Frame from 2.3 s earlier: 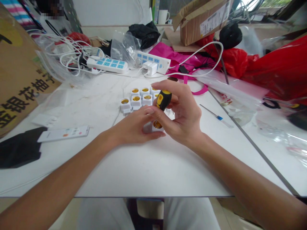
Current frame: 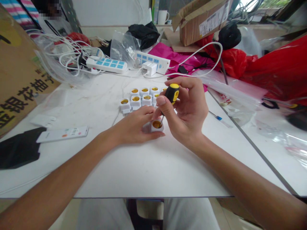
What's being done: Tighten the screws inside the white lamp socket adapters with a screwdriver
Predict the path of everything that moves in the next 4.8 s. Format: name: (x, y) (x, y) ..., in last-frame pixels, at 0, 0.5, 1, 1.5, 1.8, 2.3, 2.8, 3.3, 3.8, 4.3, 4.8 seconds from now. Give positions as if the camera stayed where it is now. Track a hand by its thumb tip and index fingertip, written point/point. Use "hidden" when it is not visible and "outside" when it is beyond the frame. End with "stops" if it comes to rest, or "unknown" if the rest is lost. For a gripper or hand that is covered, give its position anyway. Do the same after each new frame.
black and yellow screwdriver: (170, 98) (170, 98) (170, 98) (169, 98) (164, 100) (164, 98) stops
left hand: (163, 135)/(162, 123) (164, 136)/(165, 121) (163, 136)/(166, 121) (163, 136)/(168, 118) (164, 134)/(162, 124) (164, 135)/(165, 122) (164, 135)/(164, 121) (163, 135)/(165, 121) (164, 136)/(166, 119) (164, 135)/(165, 118) (164, 136)/(164, 121)
right hand: (160, 101)/(166, 87) (160, 101)/(166, 87) (155, 103)/(167, 87) (155, 102)/(166, 88) (154, 106)/(157, 87) (151, 110)/(160, 84) stops

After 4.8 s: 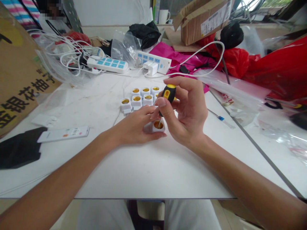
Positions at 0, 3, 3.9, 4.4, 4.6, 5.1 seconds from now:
black and yellow screwdriver: (167, 98) (160, 100) (161, 100) (161, 100) stops
left hand: (165, 136)/(166, 121) (163, 134)/(163, 125) (163, 133)/(161, 126) (163, 133)/(163, 125) stops
right hand: (154, 109)/(164, 85) (154, 111)/(154, 86) (154, 112)/(155, 86) (154, 112)/(156, 87) (155, 110)/(156, 86) (156, 110)/(158, 87)

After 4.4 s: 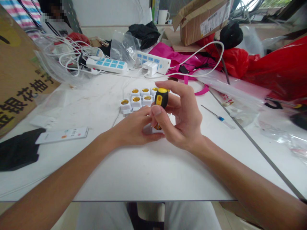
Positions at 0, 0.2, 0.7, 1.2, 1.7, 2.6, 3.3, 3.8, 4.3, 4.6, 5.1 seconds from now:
black and yellow screwdriver: (161, 101) (161, 101) (163, 101) (172, 95) (182, 96) (175, 108) (168, 110) (171, 108) (173, 102) (170, 99) (170, 99)
white lamp socket adapter: (157, 128) (157, 129) (158, 128) (158, 128) (164, 146) (166, 154) (165, 152) (162, 142) (157, 131) stops
left hand: (163, 134)/(163, 126) (164, 134)/(163, 125) (163, 135)/(164, 125) (165, 137)/(163, 125) (173, 158)/(171, 143) (178, 171)/(185, 146) (175, 166)/(179, 146) (169, 150)/(167, 138) (163, 138)/(159, 128) (162, 138)/(164, 125) (162, 136)/(164, 124)
right hand: (154, 113)/(155, 88) (154, 111)/(155, 87) (155, 111)/(157, 88) (162, 103)/(174, 77) (182, 79)/(183, 70) (168, 112)/(167, 90) (162, 118)/(163, 96) (163, 114)/(169, 94) (162, 109)/(165, 89) (168, 102)/(164, 84) (159, 103)/(164, 84)

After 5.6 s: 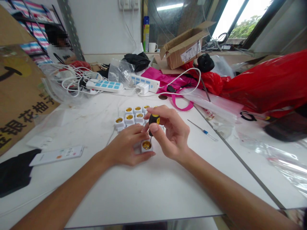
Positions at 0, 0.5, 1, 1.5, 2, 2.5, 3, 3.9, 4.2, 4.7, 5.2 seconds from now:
black and yellow screwdriver: (153, 124) (151, 121) (155, 118) (158, 114) (169, 102) (169, 103) (172, 105) (172, 106) (172, 107) (172, 104) (169, 109)
white lamp socket adapter: (146, 146) (146, 146) (147, 146) (146, 143) (120, 108) (115, 107) (116, 110) (120, 112) stops
white lamp socket adapter: (129, 111) (129, 111) (129, 111) (129, 111) (129, 111) (129, 111) (129, 111) (129, 109) (123, 101) (150, 127) (162, 149)
left hand: (153, 152)/(153, 141) (154, 153)/(151, 143) (153, 152)/(151, 143) (153, 150)/(149, 141) (124, 111)/(122, 102) (121, 108)/(118, 103) (123, 111)/(119, 106) (137, 113)/(131, 108) (132, 103)/(125, 99) (156, 132)/(151, 122) (172, 160)/(172, 148)
right hand: (150, 126)/(146, 112) (145, 122)/(147, 109) (146, 119)/(150, 106) (151, 112)/(156, 103) (173, 94)/(176, 104) (175, 97)/(168, 104) (178, 97)/(171, 106) unknown

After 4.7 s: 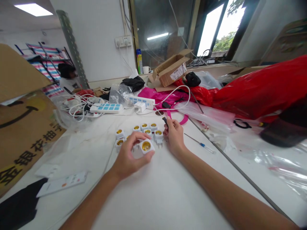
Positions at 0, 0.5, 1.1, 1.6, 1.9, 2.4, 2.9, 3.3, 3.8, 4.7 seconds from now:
black and yellow screwdriver: (166, 121) (164, 126) (170, 125) (170, 134) (173, 133) (168, 137) (163, 137) (165, 146) (164, 149) (161, 147)
white lamp socket adapter: (146, 147) (161, 168) (156, 159) (157, 161) (157, 161) (156, 163) (157, 169) (158, 177) stops
left hand: (152, 150)/(147, 142) (170, 179)/(170, 165) (162, 168)/(164, 156) (162, 169)/(165, 155) (161, 168)/(166, 154) (164, 169)/(165, 157) (168, 179)/(164, 163) (173, 191)/(168, 169) (169, 186)/(167, 171) (167, 184)/(167, 173)
right hand: (166, 114)/(168, 124) (161, 119)/(167, 126) (166, 117)/(176, 127) (161, 123)/(169, 135) (164, 122)/(170, 134) (158, 130)/(164, 134) (155, 137)/(158, 126) (160, 148)/(157, 138) (160, 153)/(155, 142) (152, 154)/(153, 143)

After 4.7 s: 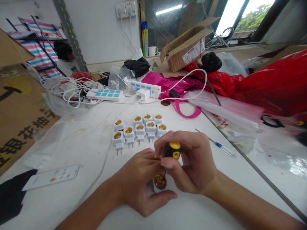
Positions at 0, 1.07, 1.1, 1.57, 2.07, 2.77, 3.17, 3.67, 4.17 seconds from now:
black and yellow screwdriver: (172, 153) (153, 142) (152, 141) (150, 143) (149, 149) (150, 145) (150, 146) (148, 149) (152, 146)
white lamp socket adapter: (160, 183) (152, 162) stops
left hand: (174, 195)/(174, 181) (162, 170)/(161, 165) (162, 170)/(160, 166) (161, 168)/(157, 168) (160, 168)/(161, 166) (161, 168)/(160, 168) (162, 167)/(161, 168) (164, 168)/(162, 166) (162, 169)/(162, 164)
right hand: (157, 161)/(160, 147) (139, 144)/(144, 130) (139, 142)/(143, 128) (145, 140)/(144, 128) (136, 151)/(141, 135) (151, 143)/(144, 128) (143, 142)/(142, 130) (138, 149)/(141, 136) (151, 143)/(145, 129)

